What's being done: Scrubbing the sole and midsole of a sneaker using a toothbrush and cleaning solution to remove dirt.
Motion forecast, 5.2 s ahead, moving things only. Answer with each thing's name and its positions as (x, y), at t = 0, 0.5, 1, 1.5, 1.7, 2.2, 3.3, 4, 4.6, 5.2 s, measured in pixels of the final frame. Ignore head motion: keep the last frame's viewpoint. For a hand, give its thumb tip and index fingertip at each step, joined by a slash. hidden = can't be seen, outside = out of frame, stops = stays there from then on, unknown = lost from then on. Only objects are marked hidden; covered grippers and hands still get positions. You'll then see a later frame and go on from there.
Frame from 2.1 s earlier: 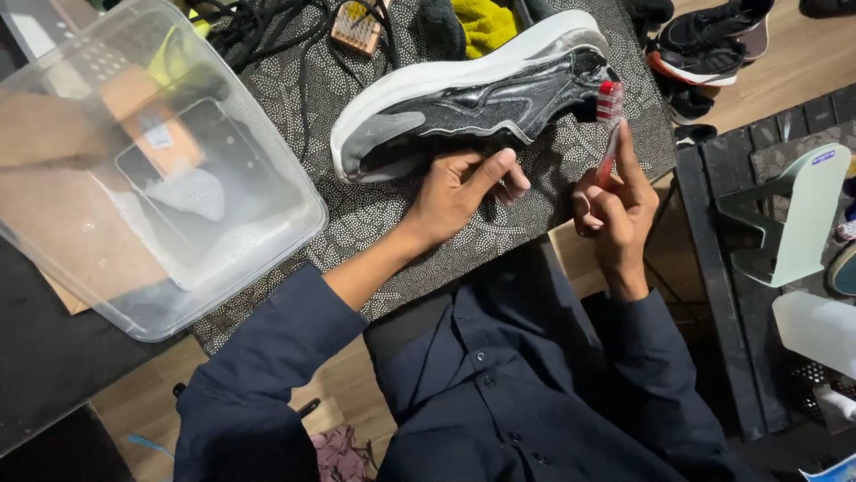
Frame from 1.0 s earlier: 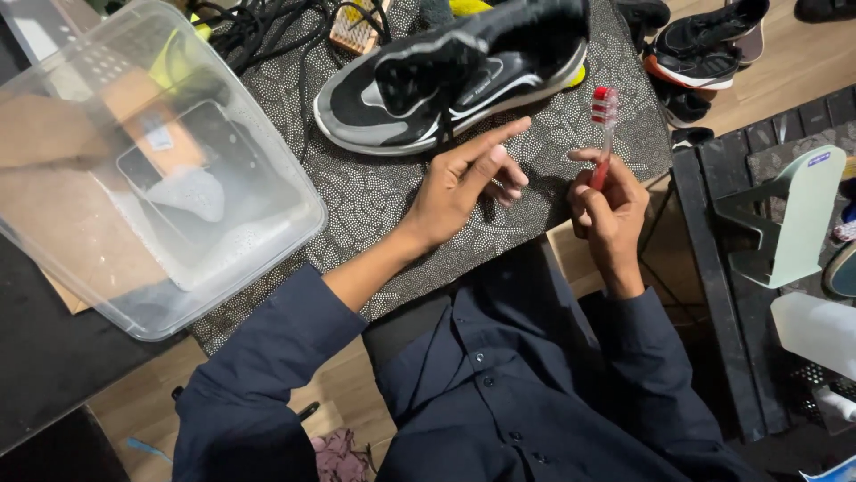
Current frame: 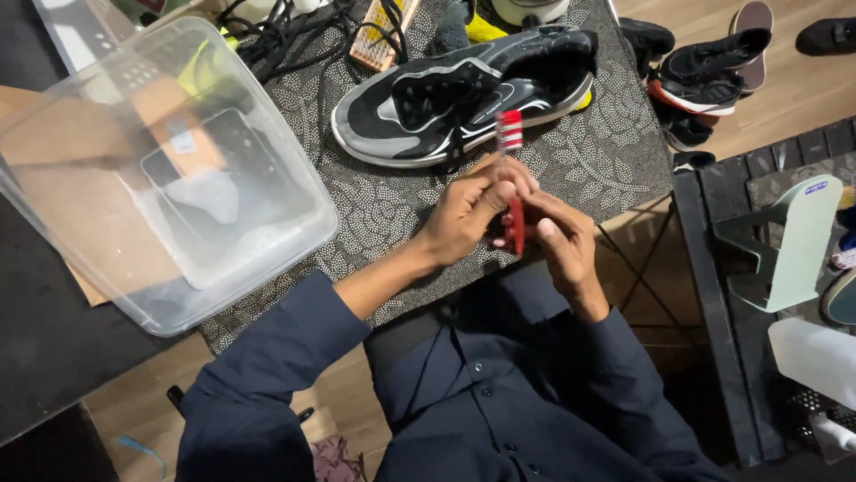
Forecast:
black and grey sneaker with white sole: (464, 96) (464, 96) (464, 96) (464, 96) (464, 96) (460, 98) (467, 125) (443, 121) (433, 112) (448, 116)
red and clear toothbrush: (512, 181) (360, 136) (251, 191) (232, 220) (220, 236) (251, 197) (410, 206) (452, 179) (473, 191) (436, 178)
left hand: (515, 192)/(533, 204) (331, 205)/(351, 141) (216, 225)/(229, 202) (201, 261)/(191, 211) (194, 283)/(188, 236) (252, 270)/(219, 221) (421, 265)/(389, 213) (431, 244)/(443, 200) (436, 250)/(470, 213) (404, 236)/(429, 192)
right hand: (545, 222)/(522, 197) (551, 201)/(510, 190) (550, 199)/(508, 195) (519, 210)/(498, 192) (497, 204)/(485, 175) (476, 122)/(480, 54) (571, 95)/(591, 125) (552, 122)/(535, 106) (482, 198)/(515, 145) (483, 200)/(520, 150)

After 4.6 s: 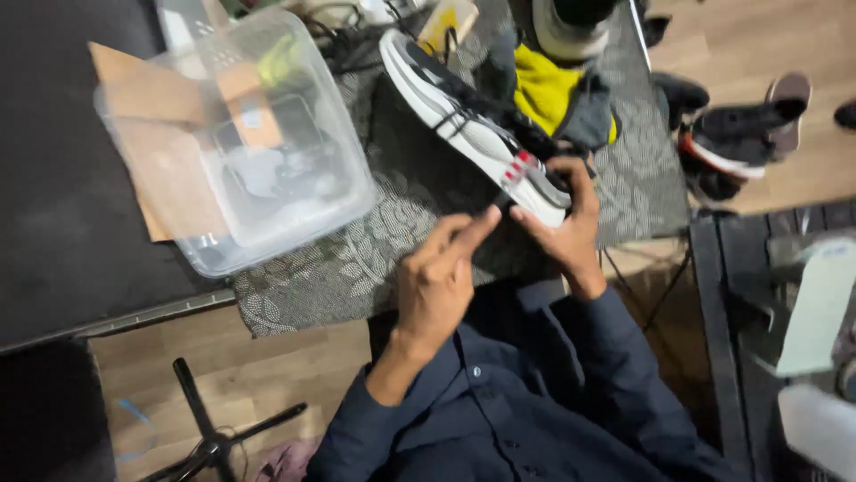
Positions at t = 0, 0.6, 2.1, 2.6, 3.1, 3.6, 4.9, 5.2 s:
red and clear toothbrush: (503, 195) (472, 178) (461, 179) (480, 191) (502, 201) (469, 173) (488, 188) (515, 222)
left hand: (461, 246)/(498, 213) (434, 227)/(464, 188) (440, 232)/(446, 200) (448, 238)/(458, 208) (478, 247)/(489, 217) (448, 223)/(457, 188) (468, 237)/(477, 206) (492, 263)/(494, 228)

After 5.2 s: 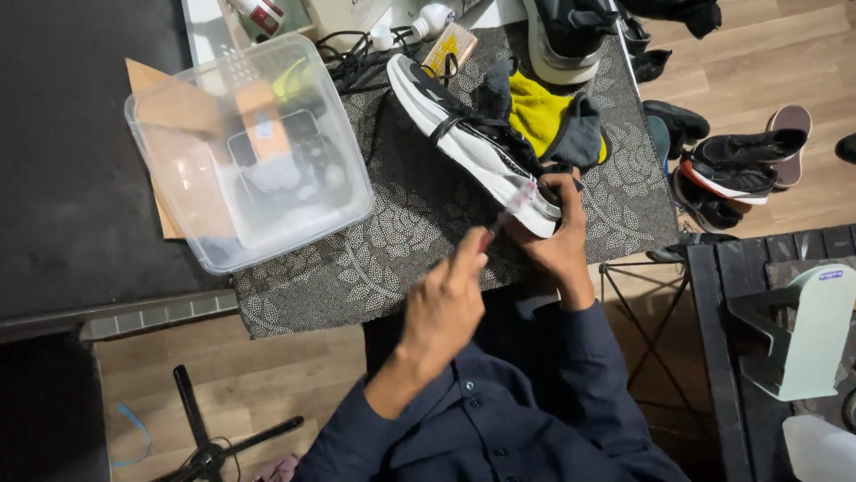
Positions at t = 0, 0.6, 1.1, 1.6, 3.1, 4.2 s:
black and grey sneaker with white sole: (475, 145) (485, 149) (489, 161) (487, 158) (524, 179) (523, 182)
red and clear toothbrush: (502, 221) (455, 180) (442, 193) (418, 175) (425, 184) (404, 190)
left hand: (478, 261)/(481, 226) (443, 230)/(441, 198) (427, 233)/(427, 207) (404, 226)/(401, 193) (415, 230)/(417, 221) (394, 229)/(400, 234)
right hand: (503, 218)/(540, 182) (521, 219)/(555, 184) (541, 228)/(560, 185) (541, 221)/(561, 179) (579, 230)/(598, 187) (582, 233)/(600, 190)

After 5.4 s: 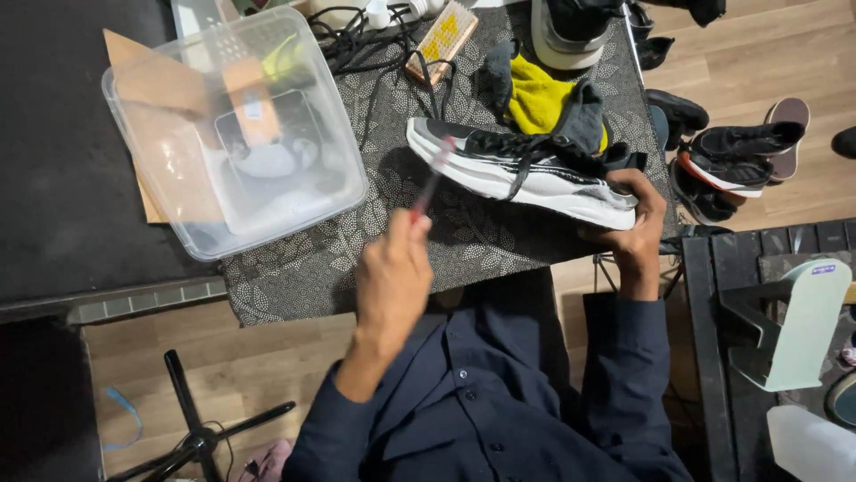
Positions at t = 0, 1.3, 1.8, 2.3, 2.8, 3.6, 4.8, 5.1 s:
black and grey sneaker with white sole: (523, 173) (524, 171) (524, 171) (523, 169) (524, 167) (523, 161) (525, 153) (523, 154)
red and clear toothbrush: (429, 183) (399, 173) (465, 201) (453, 197) (406, 178) (387, 176) stops
left hand: (424, 226)/(417, 230) (392, 214)/(393, 218) (453, 242)/(444, 242) (441, 237)/(438, 239) (392, 206)/(397, 219) (385, 206)/(395, 224) stops
right hand: (582, 224)/(600, 184) (579, 221)/(603, 178) (579, 225)/(603, 180) (577, 225)/(603, 182) (578, 223)/(607, 179) (591, 223)/(594, 166) stops

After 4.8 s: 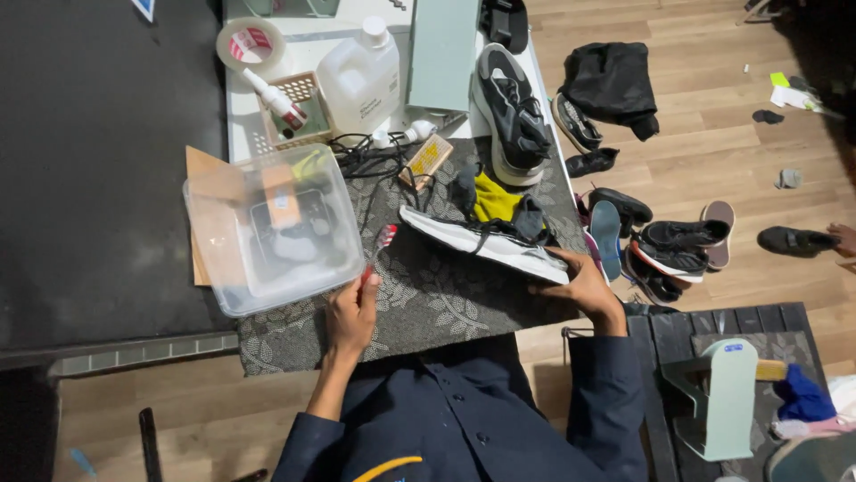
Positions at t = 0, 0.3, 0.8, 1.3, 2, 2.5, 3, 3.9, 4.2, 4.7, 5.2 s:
black and grey sneaker with white sole: (486, 244) (485, 244) (483, 265) (478, 265) (427, 267) (427, 267) (438, 262) (433, 263) (433, 263) (437, 247) (432, 249)
red and clear toothbrush: (376, 254) (377, 255) (382, 274) (387, 277) (408, 277) (553, 296) (479, 292) (455, 287) (453, 309) (457, 293) (475, 267)
left hand: (373, 279)/(380, 294) (376, 279)/(381, 293) (381, 296)/(377, 315) (382, 294)/(383, 308) (390, 298)/(391, 280) (507, 336)/(492, 306) (430, 322)/(419, 316) (403, 302)/(398, 303) (407, 308)/(396, 306) (408, 283)/(406, 291) (405, 294)/(400, 302)
right hand: (536, 298)/(537, 253) (542, 297)/(543, 253) (526, 316)/(536, 275) (515, 305)/(532, 265) (468, 340)/(471, 312) (546, 295)/(535, 295) (481, 316)/(476, 291) (463, 308)/(454, 284) (460, 325)/(450, 307) (469, 318)/(451, 288) (489, 293)/(473, 263)

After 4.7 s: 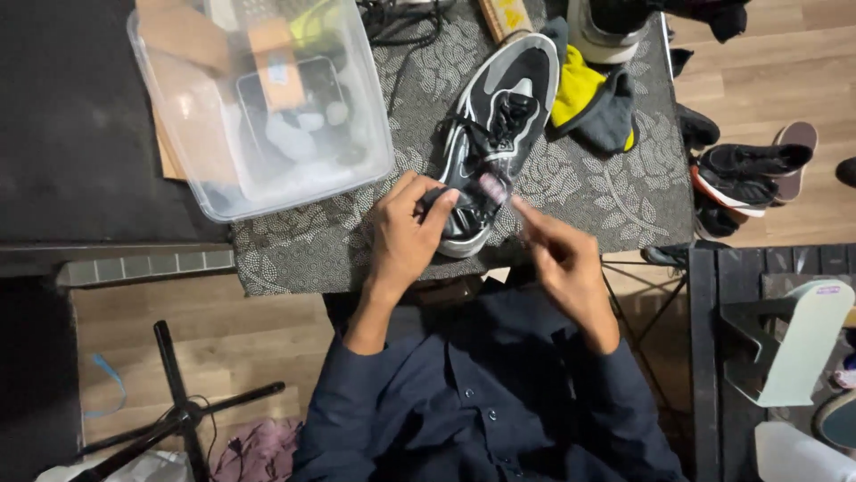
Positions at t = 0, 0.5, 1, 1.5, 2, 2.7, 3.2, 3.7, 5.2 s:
black and grey sneaker with white sole: (495, 139) (488, 142) (494, 141) (497, 147) (495, 165) (497, 163) (487, 198) stops
red and clear toothbrush: (516, 205) (540, 172) (516, 203) (519, 204) (513, 212) (551, 165) (527, 186) (543, 168) (523, 175)
left hand: (451, 189)/(447, 200) (447, 203)/(437, 215) (454, 211)/(454, 213) (448, 218)/(434, 232) (458, 218)/(430, 243) (471, 235)/(443, 250) (452, 264)/(420, 273) (447, 257)/(417, 267) (452, 256)/(424, 268)
right hand: (529, 239)/(511, 197) (555, 209)/(539, 166) (528, 231)/(513, 199) (539, 227)/(515, 199) (530, 245)/(502, 212) (568, 195)/(547, 162) (543, 220)/(519, 177) (563, 199)/(541, 164) (540, 209)/(521, 173)

